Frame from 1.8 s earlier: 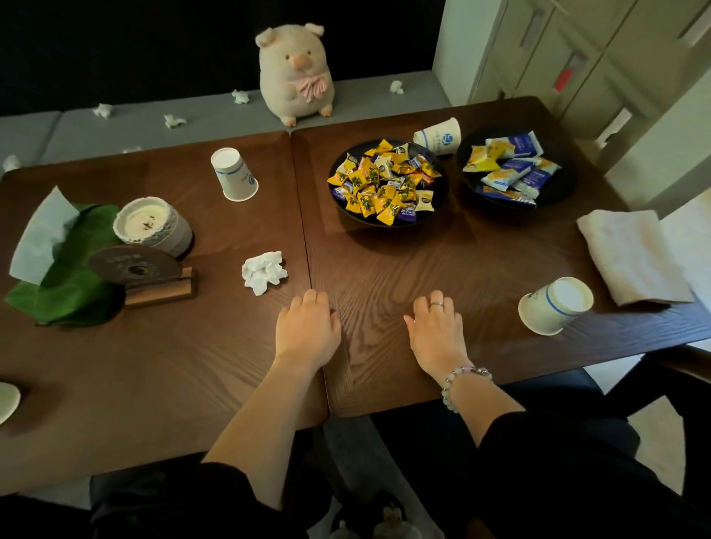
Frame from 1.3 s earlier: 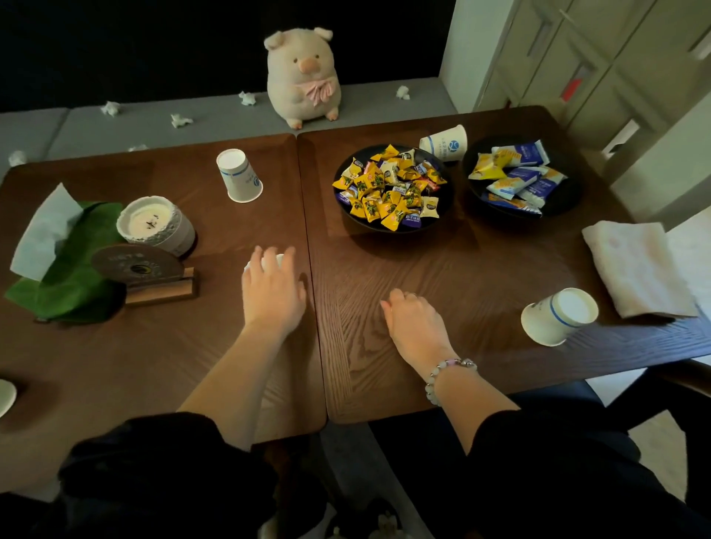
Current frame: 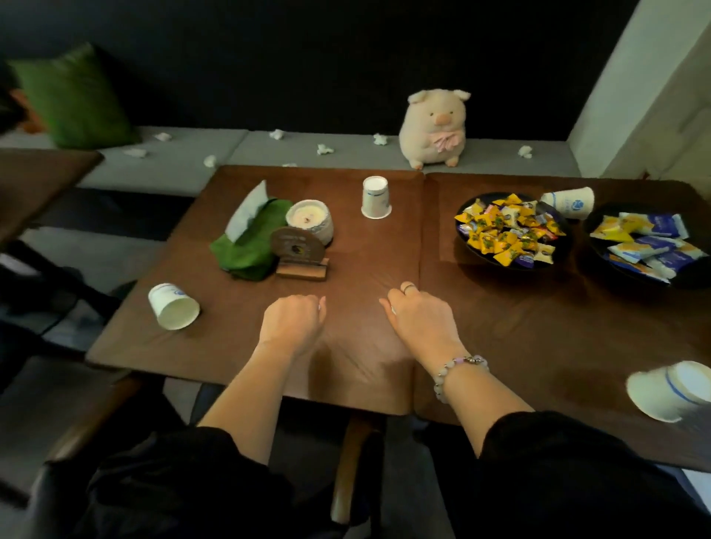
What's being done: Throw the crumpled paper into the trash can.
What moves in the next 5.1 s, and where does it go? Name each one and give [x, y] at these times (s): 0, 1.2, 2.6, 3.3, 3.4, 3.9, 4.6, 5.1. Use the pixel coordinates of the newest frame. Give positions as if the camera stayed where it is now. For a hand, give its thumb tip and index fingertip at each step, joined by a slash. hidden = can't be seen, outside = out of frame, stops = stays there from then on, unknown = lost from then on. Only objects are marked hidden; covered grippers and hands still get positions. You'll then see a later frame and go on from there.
left hand: [325, 294]/[311, 308] outside [65, 174]/[64, 183] [165, 137]/[164, 145] [183, 133]/[182, 140] [228, 159]/[226, 165] [282, 233]/[286, 236] [291, 252]/[296, 256]
right hand: [386, 321]/[402, 320] outside [78, 168]/[93, 175] [179, 135]/[186, 145] [197, 135]/[202, 145] [232, 158]/[237, 165] [280, 240]/[285, 245] [292, 262]/[302, 259]

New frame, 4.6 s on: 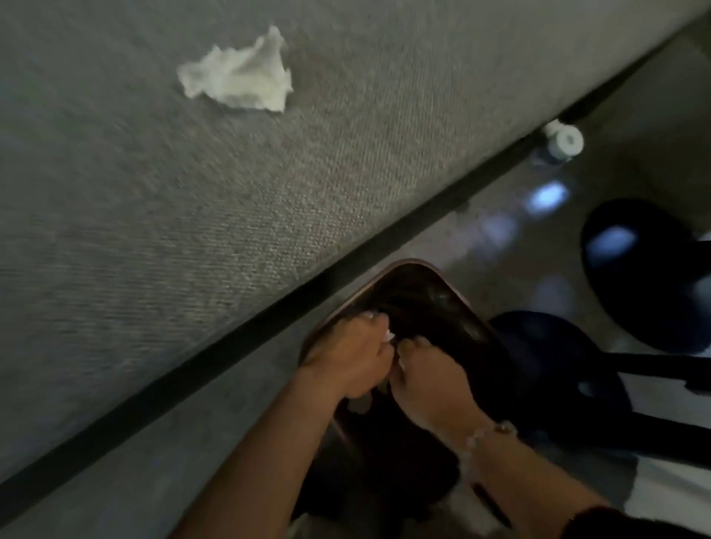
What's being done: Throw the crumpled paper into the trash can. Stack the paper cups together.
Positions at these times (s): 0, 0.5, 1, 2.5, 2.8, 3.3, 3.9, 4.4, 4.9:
left hand: [388, 336]/[384, 330] [377, 344]/[375, 336] [382, 374]/[371, 347] unknown
right hand: [385, 358]/[392, 351] [390, 360]/[386, 329] [392, 356]/[388, 332] unknown

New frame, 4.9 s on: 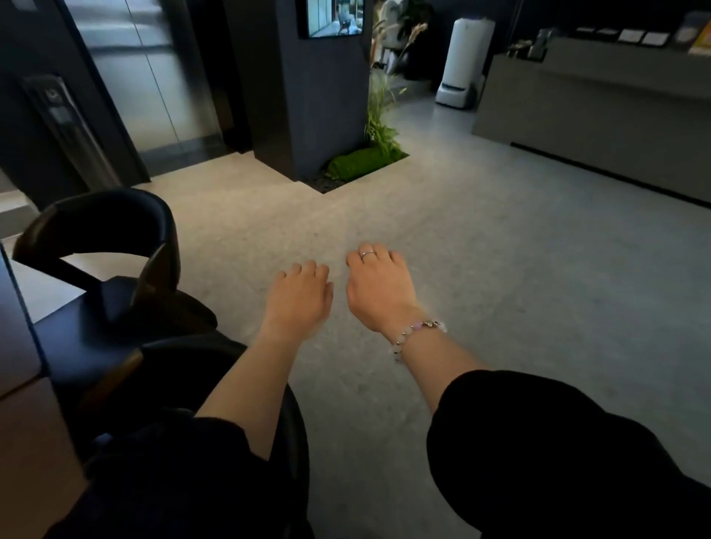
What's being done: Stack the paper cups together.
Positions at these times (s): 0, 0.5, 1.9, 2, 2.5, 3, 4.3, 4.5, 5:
left hand: [327, 284]/[315, 282] [264, 236]/[257, 241] [82, 138]/[76, 148] [69, 143]/[66, 153] outside outside outside outside outside
right hand: [353, 271]/[352, 255] [283, 228]/[280, 221] [110, 131]/[105, 133] [95, 133]/[89, 134] [6, 137]/outside outside outside outside outside

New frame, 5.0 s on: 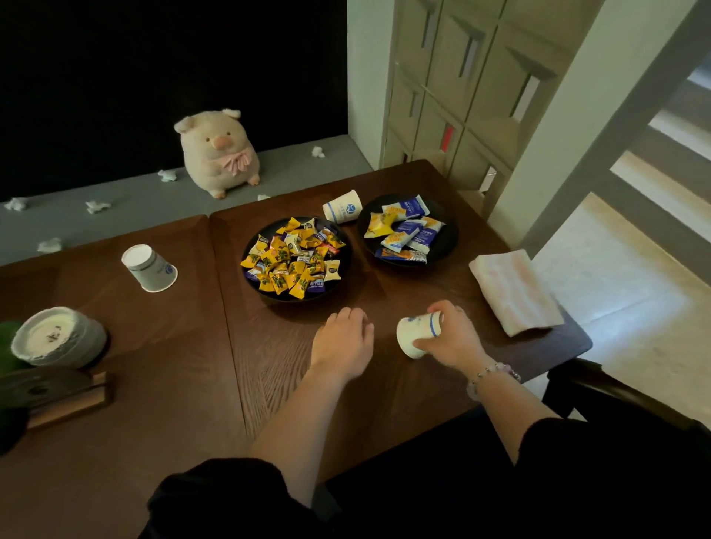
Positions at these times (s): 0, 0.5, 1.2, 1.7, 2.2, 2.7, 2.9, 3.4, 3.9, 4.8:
white paper cup with blue print: [419, 333] [365, 320] [346, 317] [343, 316] [345, 325] stops
white paper cup with blue print: [343, 208] [343, 208] [343, 208] [343, 208] [343, 208] [343, 208] [333, 212] [332, 206] [329, 210] [368, 294]
left hand: [372, 319]/[364, 312] [372, 311]/[351, 295] [361, 323]/[336, 289] [355, 332]/[328, 282] [332, 328]/[300, 273] [346, 350]/[318, 319] [327, 355]/[292, 337] [326, 362]/[296, 346] [325, 357]/[295, 358] [369, 322]/[345, 254]
right hand: [415, 344]/[428, 311] [368, 335]/[384, 309] [386, 335]/[394, 299] [378, 325]/[379, 289] [341, 236]/[336, 200] [347, 210]/[335, 180] [339, 211]/[327, 191] [342, 211]/[333, 190] [330, 227]/[331, 188] [358, 310]/[380, 286]

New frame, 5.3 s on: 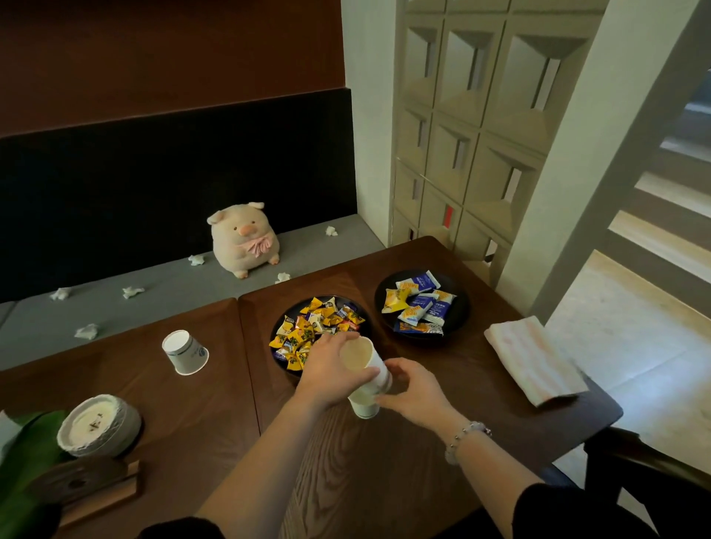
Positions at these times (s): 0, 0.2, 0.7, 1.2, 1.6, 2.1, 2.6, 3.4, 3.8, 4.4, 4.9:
white paper cup with blue print: [364, 405] [364, 405] [364, 405] [328, 415] [205, 456] [183, 474] stops
white paper cup with blue print: [366, 366] [365, 370] [371, 392] [326, 406] [199, 447] [176, 469] stops
left hand: [377, 365]/[358, 329] [383, 379]/[366, 334] [382, 411]/[368, 362] [341, 416]/[324, 378] [217, 454]/[185, 423] [224, 413]/[213, 386] [160, 493]/[155, 493] outside outside outside outside
right hand: [372, 399]/[381, 360] [375, 407]/[388, 365] [370, 416]/[392, 376] [374, 425]/[377, 376] [303, 451]/[293, 399] [229, 407]/[224, 380] [199, 461]/[206, 434] outside outside outside outside

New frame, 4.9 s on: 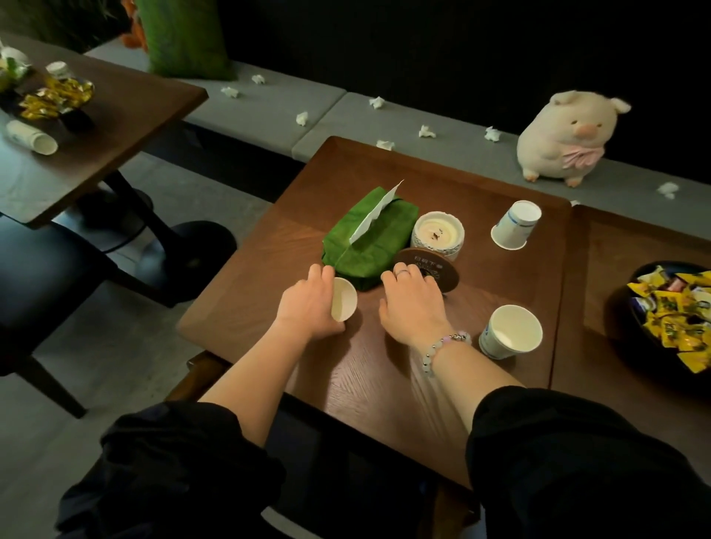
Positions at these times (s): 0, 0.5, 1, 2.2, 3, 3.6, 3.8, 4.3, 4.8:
white paper cup with blue print: [339, 300] [462, 316] [463, 317] [469, 312] [481, 326] [481, 326] [481, 326] [475, 324] [464, 323]
white paper cup with blue print: [515, 224] [515, 224] [515, 224] [508, 245] [501, 261] [474, 285] [467, 306] [463, 316] [452, 315]
left hand: [342, 324]/[327, 282] [471, 336]/[447, 299] [473, 339]/[450, 300] [473, 335]/[451, 296] [497, 339]/[459, 266] [496, 301]/[479, 246] [490, 328]/[469, 272] [484, 347]/[459, 297] [473, 338]/[447, 280]
right hand: [383, 292]/[385, 277] [484, 276]/[488, 256] [503, 250]/[508, 229] [520, 238]/[522, 214] [484, 276]/[511, 252] [461, 318]/[488, 270] [471, 348]/[502, 275] [477, 351]/[504, 287] [484, 352]/[505, 285]

